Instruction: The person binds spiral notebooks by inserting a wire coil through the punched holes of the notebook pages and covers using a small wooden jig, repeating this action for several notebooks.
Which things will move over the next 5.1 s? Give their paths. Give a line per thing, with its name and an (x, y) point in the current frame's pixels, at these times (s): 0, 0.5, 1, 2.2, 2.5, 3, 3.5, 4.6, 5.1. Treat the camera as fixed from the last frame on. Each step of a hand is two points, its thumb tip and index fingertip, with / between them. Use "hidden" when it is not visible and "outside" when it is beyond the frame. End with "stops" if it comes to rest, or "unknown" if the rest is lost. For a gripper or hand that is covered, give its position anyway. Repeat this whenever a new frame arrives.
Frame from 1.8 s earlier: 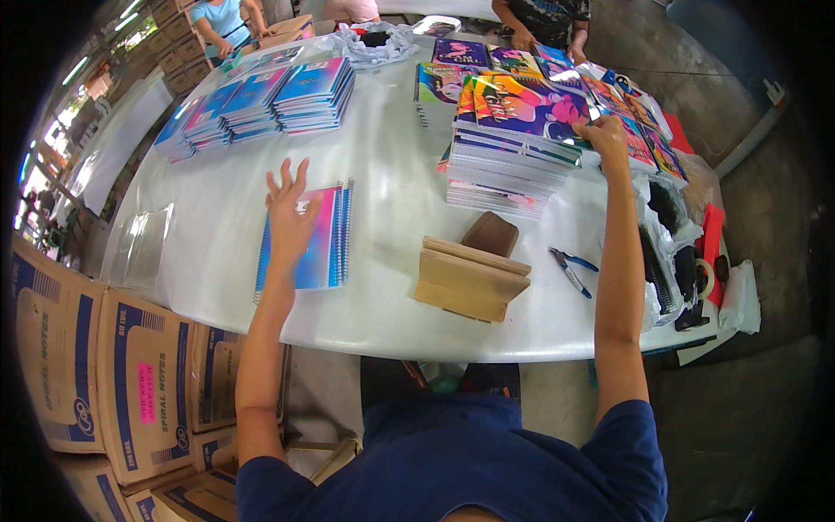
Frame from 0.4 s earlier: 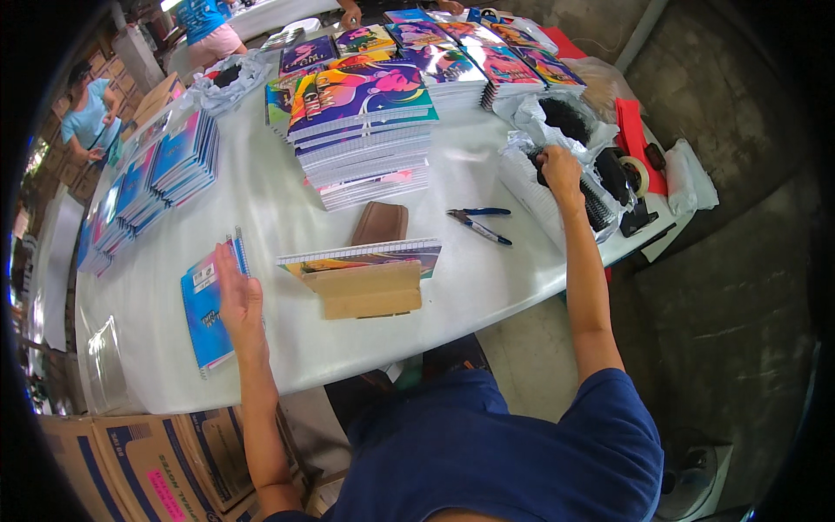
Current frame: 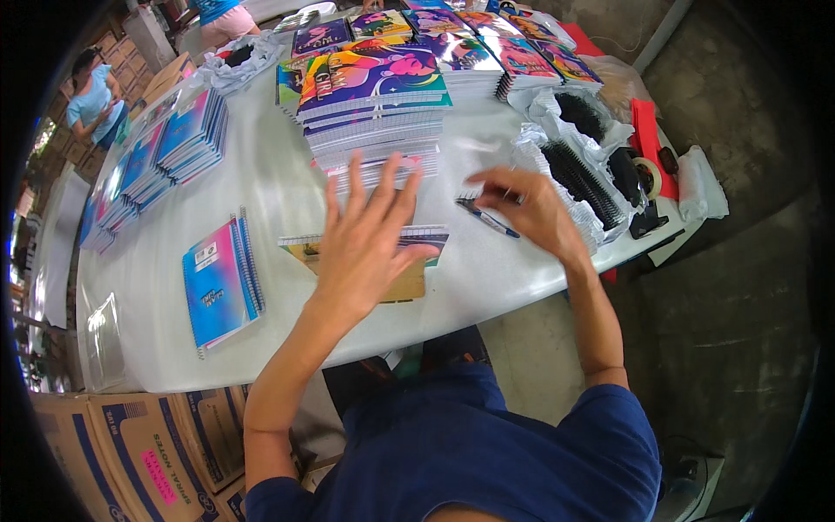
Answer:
black wire coil: (522, 204) (504, 230) (505, 266) (490, 234) (473, 227) (474, 226) (451, 226) (388, 227) (370, 228)
brown pad: (388, 208) (388, 208) (388, 208) (425, 218) (432, 212) (421, 204) (404, 200) (332, 209) (326, 197)
left hand: (425, 242)/(414, 176) (433, 241)/(440, 204) (451, 263)/(459, 221) (426, 246)/(414, 168) (419, 250)/(408, 169) (402, 247)/(387, 168) (382, 247)/(357, 167) (328, 247)/(267, 182) (322, 243)/(257, 189)
right hand: (487, 192)/(480, 179) (460, 237)/(456, 228) (465, 255)/(465, 253) (466, 226)/(446, 218) (463, 221)/(442, 212) (450, 209)/(426, 209) (420, 211)/(397, 208) (356, 213)/(346, 208) (339, 203)/(331, 206)

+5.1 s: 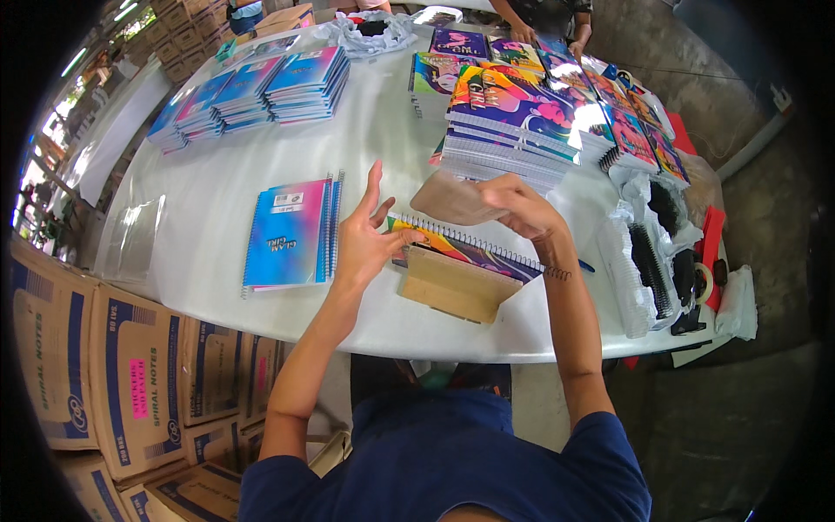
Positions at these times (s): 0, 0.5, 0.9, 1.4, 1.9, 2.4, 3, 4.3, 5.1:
Glam Girl notebook: (463, 251) (446, 233) (454, 250) (452, 233) (323, 176) (298, 229) stops
Glam Girl notebook: (514, 104) (514, 104) (514, 104) (514, 104) (514, 104) (520, 105) (508, 188) (460, 256) (452, 257)
black wire coil: (480, 244) (462, 215) (512, 276) (511, 255) (339, 168) (332, 228) hidden (352, 234) (352, 234)
brown pad: (455, 200) (497, 221) (497, 236) stops
blue-handled pliers: (584, 265) (584, 265) (572, 269) (536, 326) (564, 268) (571, 268) stops
left hand: (426, 239)/(380, 163) (399, 173)/(416, 153) (474, 307)/(496, 259) (468, 286)/(490, 247) (314, 219)/(310, 169) (325, 265)/(323, 224) (438, 154)/(431, 115) (372, 236)/(344, 192) (529, 282)/(547, 238)
right hand: (465, 211)/(447, 209) (507, 264)/(507, 231) (558, 282)/(570, 260) (499, 336)/(500, 314) (565, 267)/(570, 256) (569, 121)/(579, 137) (566, 229)/(580, 234) (627, 242)/(629, 238) (564, 279)/(565, 262)

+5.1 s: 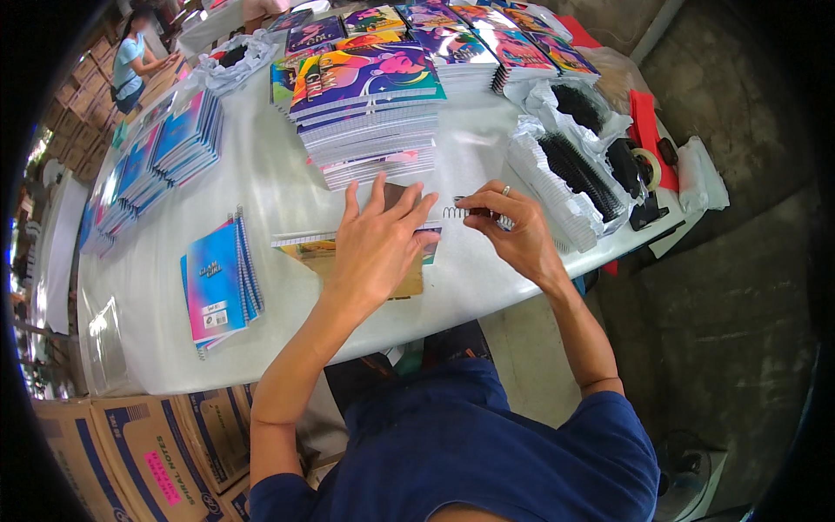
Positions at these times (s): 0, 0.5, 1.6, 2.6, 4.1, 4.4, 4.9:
black wire coil: (489, 215) (480, 223) (497, 228) (505, 235) (471, 234) (456, 226) (444, 226)
brown pad: (395, 197) (395, 197) (395, 197) (395, 197) (411, 212) (425, 199) (410, 198)
left hand: (431, 241)/(431, 190) (430, 240)/(436, 199) (419, 255)/(437, 217) (432, 247)/(442, 203) (406, 247)/(388, 163) (397, 247)/(376, 162) (378, 247)/(352, 165)
right hand: (470, 223)/(462, 206) (456, 238)/(457, 223) (462, 244)/(455, 231) (456, 246)/(454, 229) (456, 208)/(430, 212) (454, 200)/(423, 207) (434, 190)/(401, 201)

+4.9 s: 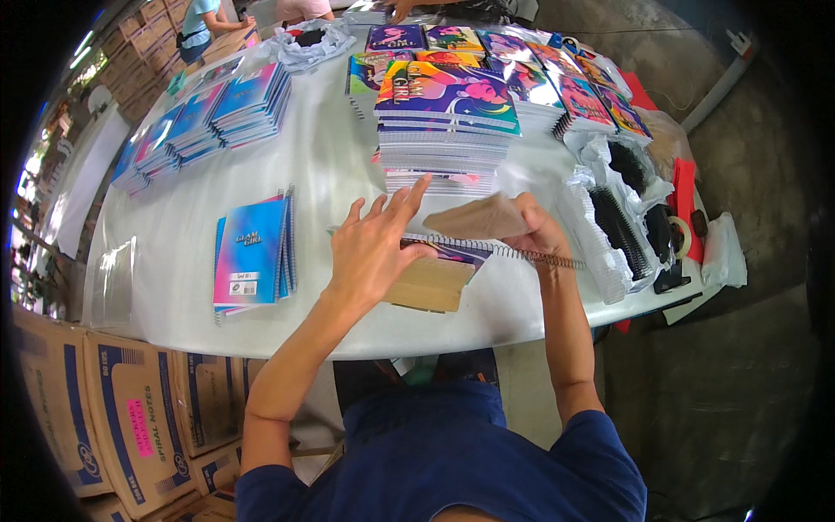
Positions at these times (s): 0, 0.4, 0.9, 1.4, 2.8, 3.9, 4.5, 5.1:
Glam Girl notebook: (412, 249) (410, 248) (409, 246) (409, 241) (363, 191) (393, 215) (195, 198) (153, 236)
black wire coil: (498, 251) (479, 246) (455, 242) (434, 235) (372, 151) (396, 210) (156, 179) (131, 227)
brown pad: (475, 218) (432, 217) (417, 209) (404, 184) (461, 227) (454, 226) stops
blue-handled pliers: (537, 251) (537, 251) (537, 251) (537, 251) (537, 251) (483, 270) (529, 242) (529, 242)
left hand: (429, 256)/(428, 174) (416, 255)/(410, 172) (392, 251)/(381, 171) (375, 239)/(330, 166) (296, 157)/(320, 132) (369, 243)/(366, 196) (136, 229)/(133, 203) (124, 271)/(119, 246)
right hand: (499, 216)/(463, 219) (466, 218)/(441, 223) (435, 216)/(418, 217) (415, 190)/(413, 206) (474, 257)/(468, 226) (489, 270)/(477, 260) (334, 277)/(329, 245) (274, 251)/(276, 206)

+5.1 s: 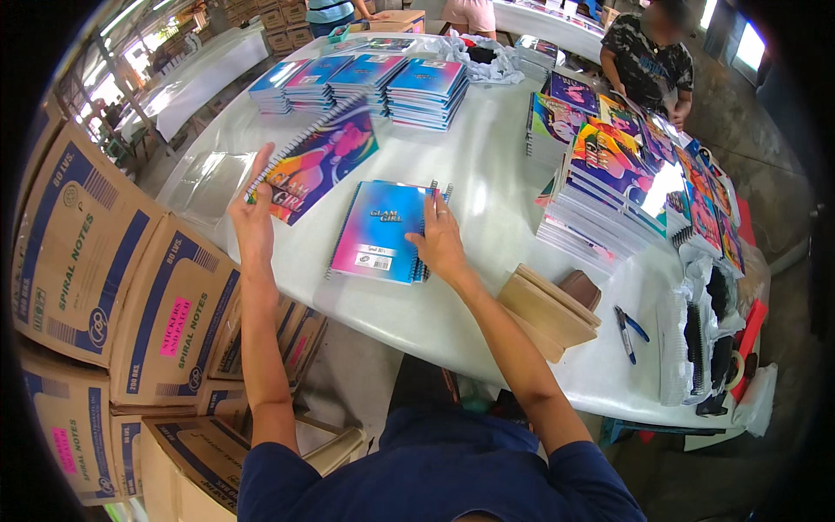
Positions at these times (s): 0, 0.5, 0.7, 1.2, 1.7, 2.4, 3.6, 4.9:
Glam Girl notebook: (317, 161) (378, 215) (375, 224) stops
Glam Girl notebook: (624, 167) (624, 167) (624, 167) (618, 174) (632, 179) (574, 301) (580, 305) (557, 300)
black wire coil: (300, 138) (341, 216) stops
left hand: (269, 176)/(264, 149) (341, 183)/(341, 162) (347, 230)/(353, 206) (384, 197)/(383, 160) (539, 187)/(548, 144) (539, 275)/(545, 235) (558, 266)/(565, 208) (607, 343)/(630, 317)
right hand: (410, 236)/(432, 196) (435, 240)/(414, 232) (530, 250)/(519, 230) (658, 190)/(667, 209) (666, 200)/(681, 202) (583, 345)/(588, 330) (702, 298)/(702, 295) (625, 342)/(631, 340)

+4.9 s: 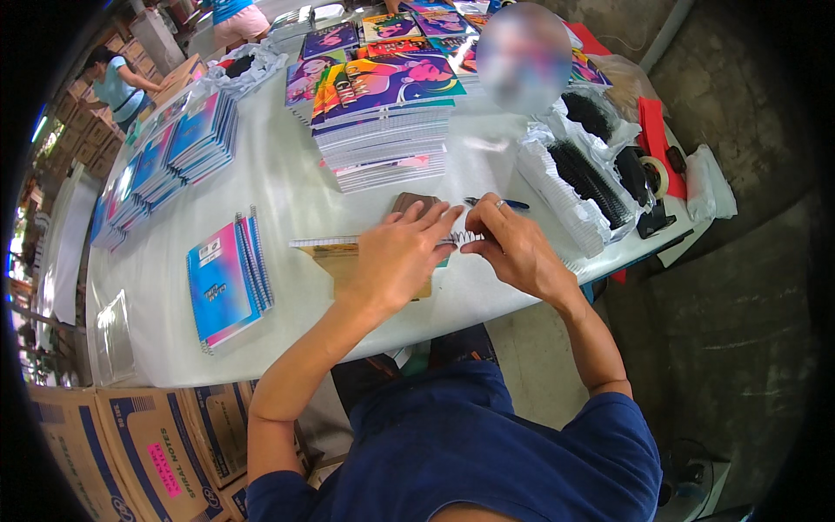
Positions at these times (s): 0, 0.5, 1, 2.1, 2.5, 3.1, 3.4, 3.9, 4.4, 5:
black wire coil: (480, 238) (482, 250) (493, 229) (468, 230) (477, 230) (435, 225) (425, 228) (395, 228) (370, 231) (374, 226)
brown pad: (414, 205) (409, 209) (476, 186) (444, 214) (441, 197) (385, 211) (387, 199) (367, 195) (340, 215) (396, 200)
left hand: (454, 249)/(459, 208) (462, 268)/(464, 220) (450, 243)/(430, 174) (424, 246)/(406, 167) (411, 247)/(394, 162) (378, 247)/(354, 166) (366, 249)/(339, 168) (337, 244)/(276, 173) (326, 240)/(265, 193) (308, 234)/(325, 198)
right hand: (469, 237)/(475, 231) (427, 234)/(404, 213) (488, 188)/(470, 184) (463, 221)/(441, 215) (479, 186)/(444, 195) (408, 214)/(395, 206) (407, 189)/(385, 197) (370, 205)/(361, 203) (355, 207)/(347, 203) (406, 217)/(394, 196)

